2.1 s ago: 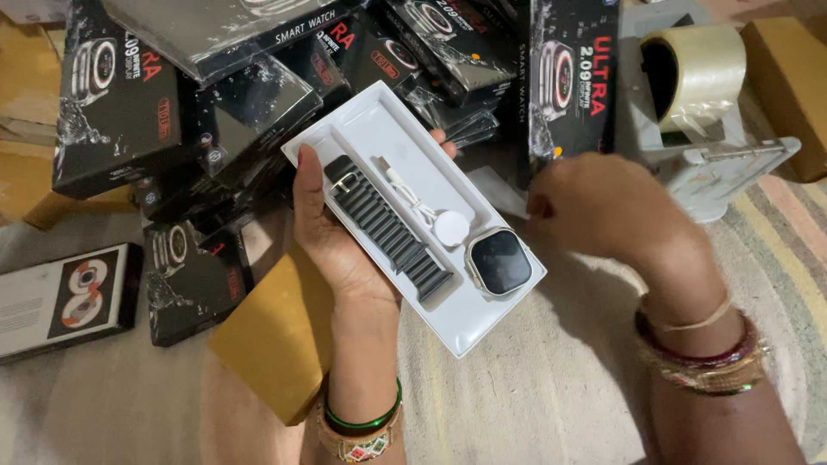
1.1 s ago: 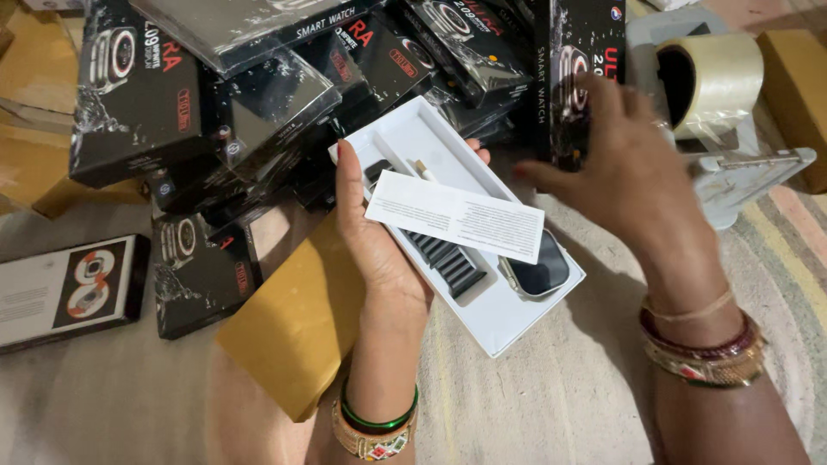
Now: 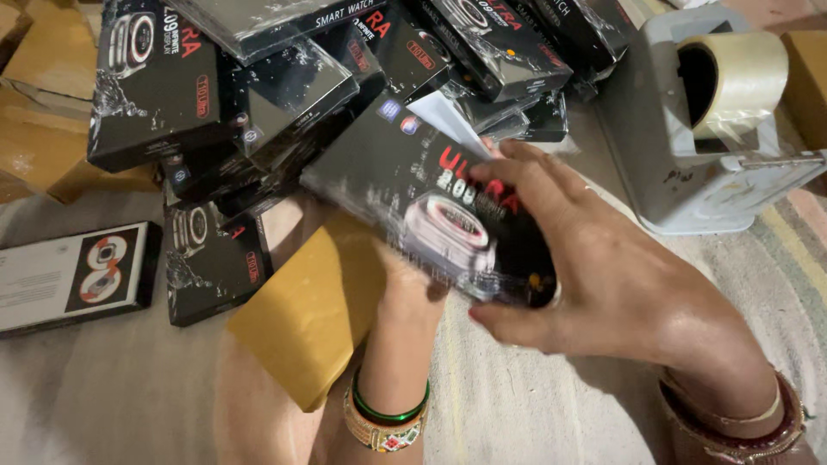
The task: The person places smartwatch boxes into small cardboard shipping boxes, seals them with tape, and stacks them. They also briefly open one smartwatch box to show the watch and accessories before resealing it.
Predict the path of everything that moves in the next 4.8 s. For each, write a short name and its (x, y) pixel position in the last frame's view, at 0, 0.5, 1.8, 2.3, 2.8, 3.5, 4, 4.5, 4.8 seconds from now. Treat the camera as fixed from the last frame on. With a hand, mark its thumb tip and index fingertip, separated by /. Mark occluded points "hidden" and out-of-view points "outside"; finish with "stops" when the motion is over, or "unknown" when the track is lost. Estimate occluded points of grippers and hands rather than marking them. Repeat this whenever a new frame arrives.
white tray with smartwatch and accessories: (446, 194) (464, 225) hidden hidden hidden hidden hidden hidden hidden
black Ultra smartwatch box (lid): (433, 204) (531, 209) (534, 213) (687, 121) (610, 139) (602, 152) (588, 177) (637, 137) (600, 159)
small brown cardboard shipping box: (313, 305) (313, 305) (313, 305) (397, 329) (424, 336) (441, 349) (448, 354) (732, 330) (736, 317)
left hand: (371, 159)/(423, 132) (346, 144)/(410, 112) (440, 157)/(440, 167) (476, 327)/(398, 215) (492, 256)/(453, 248) (506, 337)/(447, 228) (494, 327)/(431, 190) (624, 280)/(555, 86) (635, 277)/(570, 71)
right hand: (485, 303)/(491, 156) (553, 266)/(544, 144) (564, 166)/(553, 153) (767, 53)/(797, 16) (657, 96)/(721, 49) (616, 135)/(794, 19) (610, 183)/(723, 113) (664, 161)/(799, 65) (664, 189)/(655, 153)

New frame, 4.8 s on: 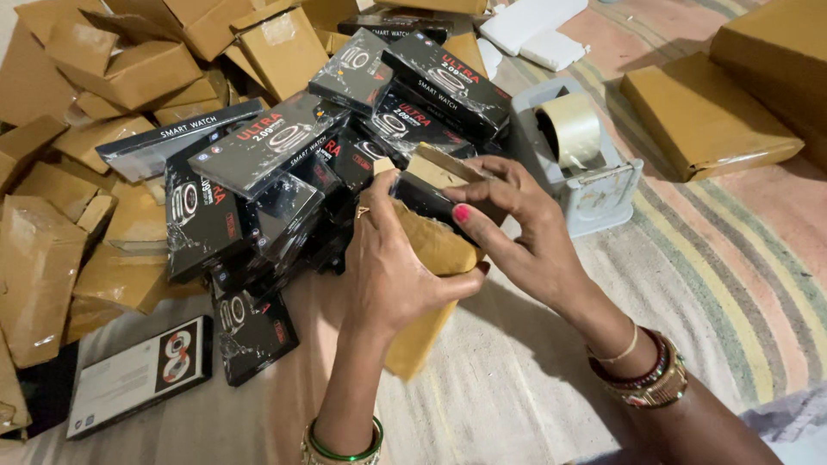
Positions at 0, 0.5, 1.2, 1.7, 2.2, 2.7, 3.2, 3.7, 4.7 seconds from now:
black Ultra smartwatch box (lid): (433, 204) (458, 245) (446, 265) (439, 262) hidden hidden hidden hidden hidden
small brown cardboard shipping box: (420, 269) (408, 294) (393, 304) (393, 302) (381, 311) (381, 319) (384, 325) (379, 322) (395, 305)
left hand: (478, 268)/(390, 166) (487, 300)/(420, 196) (465, 310)/(431, 240) (459, 309)/(413, 211) (458, 311)/(425, 216) (451, 310)/(425, 251) (461, 314)/(440, 265) (460, 306)/(436, 258) (426, 266)/(410, 217)
right hand: (461, 214)/(454, 195) (481, 249)/(485, 249) (471, 275)/(464, 278) (477, 259)/(464, 252) (462, 270)/(458, 272) (472, 298)/(471, 260) (588, 160)/(608, 168) (621, 165)/(623, 155) (594, 220)/(596, 215)

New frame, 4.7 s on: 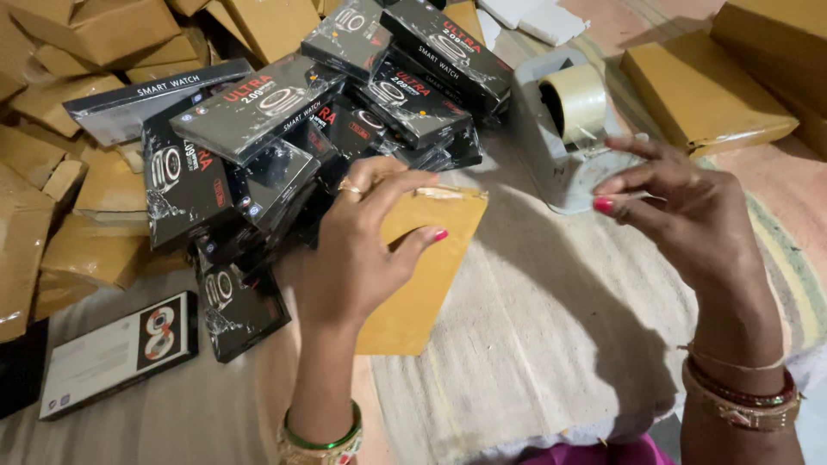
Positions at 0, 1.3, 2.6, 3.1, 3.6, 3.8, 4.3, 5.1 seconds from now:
small brown cardboard shipping box: (413, 271) (384, 285) (408, 273) (421, 251) (417, 260) (420, 261) (440, 252) (516, 230)
left hand: (439, 233)/(426, 180) (366, 198)/(367, 160) (377, 282)/(353, 254) (323, 311)/(322, 288) (344, 287)/(342, 265) (376, 276)/(346, 253) (388, 287)/(368, 255) (384, 310)/(326, 272)
right hand: (612, 190)/(614, 186) (399, 230)/(399, 193) (451, 232)/(455, 191) (492, 207)/(489, 157) (474, 222)/(475, 182) (468, 234)/(472, 186) (400, 287)/(384, 252) (585, 172)/(583, 129)

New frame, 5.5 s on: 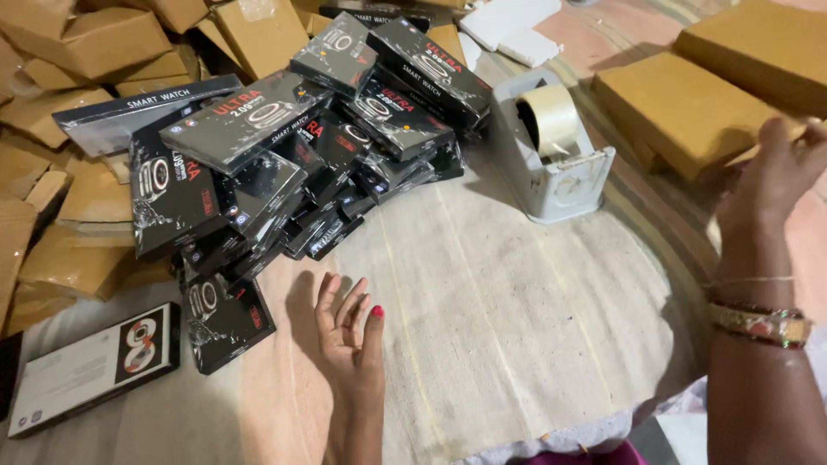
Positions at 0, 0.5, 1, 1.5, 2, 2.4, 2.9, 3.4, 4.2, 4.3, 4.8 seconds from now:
black Ultra smartwatch box: (398, 119) (398, 119) (394, 119) (491, 183) (421, 267) (433, 280) (440, 279) (491, 190) (474, 153) (481, 142) (461, 155)
creased brown cardboard shipping box: (13, 265) (13, 265) (13, 265) (13, 265) (13, 265) (13, 265) outside (314, 345) (347, 315) (370, 347) (392, 318)
left hand: (379, 312)/(337, 281) (390, 308)/(371, 283) (379, 305)/(376, 291) (382, 302)/(378, 291) (324, 321)/(292, 301) (108, 273)/(88, 273) outside (260, 382)/(255, 348) (337, 359)/(335, 290) (341, 352)/(343, 279) (433, 284)/(411, 262)
right hand: (766, 130)/(797, 117) (529, 145)/(531, 135) (391, 165)/(415, 117) (538, 264)/(503, 227) (452, 297)/(401, 228) (435, 297)/(426, 256) (433, 278)/(439, 266) (507, 182)/(507, 172) (488, 130)/(472, 116) (497, 123)/(480, 109) (475, 143)/(484, 127)

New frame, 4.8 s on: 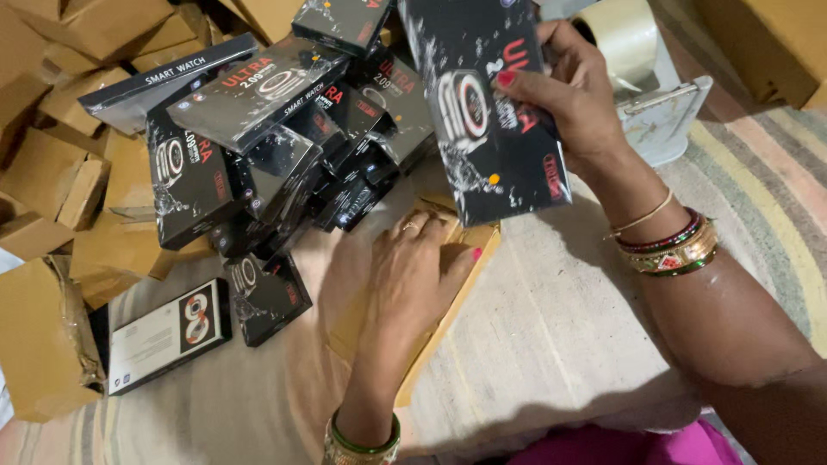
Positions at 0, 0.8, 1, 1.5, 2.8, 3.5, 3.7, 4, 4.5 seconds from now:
black Ultra smartwatch box: (488, 101) (502, 79) (500, 78) (489, 87) (493, 106) (477, 123) (482, 125) (486, 129) (481, 149)
creased brown cardboard shipping box: (416, 300) (422, 295) (429, 301) (422, 302) (421, 306) (418, 312) (419, 314) (403, 314) (393, 332)
left hand: (466, 254)/(442, 229) (495, 244)/(448, 207) (500, 248)/(461, 214) (491, 249)/(483, 234) (466, 226)/(429, 206) (471, 241)/(421, 206) (441, 222)/(414, 215) (414, 211)/(391, 208) (405, 232)/(392, 219)
right hand: (509, 80)/(521, 55) (537, 69)/outside (528, 77)/outside (509, 86)/outside (504, 90)/(581, 26) (493, 113)/(553, 38) (502, 112)/(534, 22) (505, 113)/(516, 31) (496, 125)/(506, 54)

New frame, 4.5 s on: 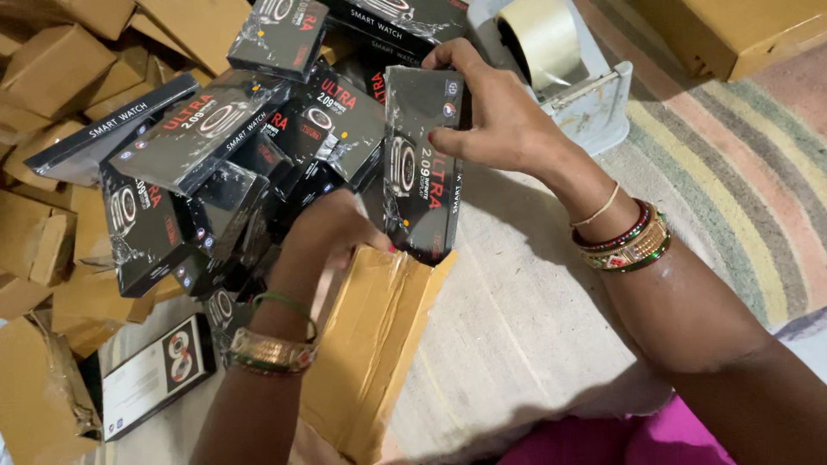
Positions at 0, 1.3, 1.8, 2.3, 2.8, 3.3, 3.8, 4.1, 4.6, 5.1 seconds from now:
black Ultra smartwatch box: (423, 161) (429, 161) (418, 184) (405, 210) (430, 229) (425, 245) hidden hidden hidden hidden
creased brown cardboard shipping box: (368, 349) (373, 330) (388, 295) (383, 302) (385, 313) (379, 321) (377, 328) (379, 329) (375, 335) (372, 343)
left hand: (374, 246)/(361, 235) (427, 309)/(341, 216) (446, 281)/(350, 183) (443, 293)/(353, 195) (462, 271)/(376, 189) (454, 275)/(381, 204) (449, 278)/(375, 224) (453, 286)/(396, 244) (450, 289)/(393, 250) (459, 295)/(401, 244)
right hand: (432, 137)/(431, 66) (446, 150)/(467, 96) (441, 205)/(418, 188) (438, 225)/(420, 219) (469, 221)/(431, 180) (456, 255)/(421, 208) (442, 248)/(422, 231) (438, 246)/(430, 233) (431, 257)/(426, 251) (448, 308)/(421, 267)

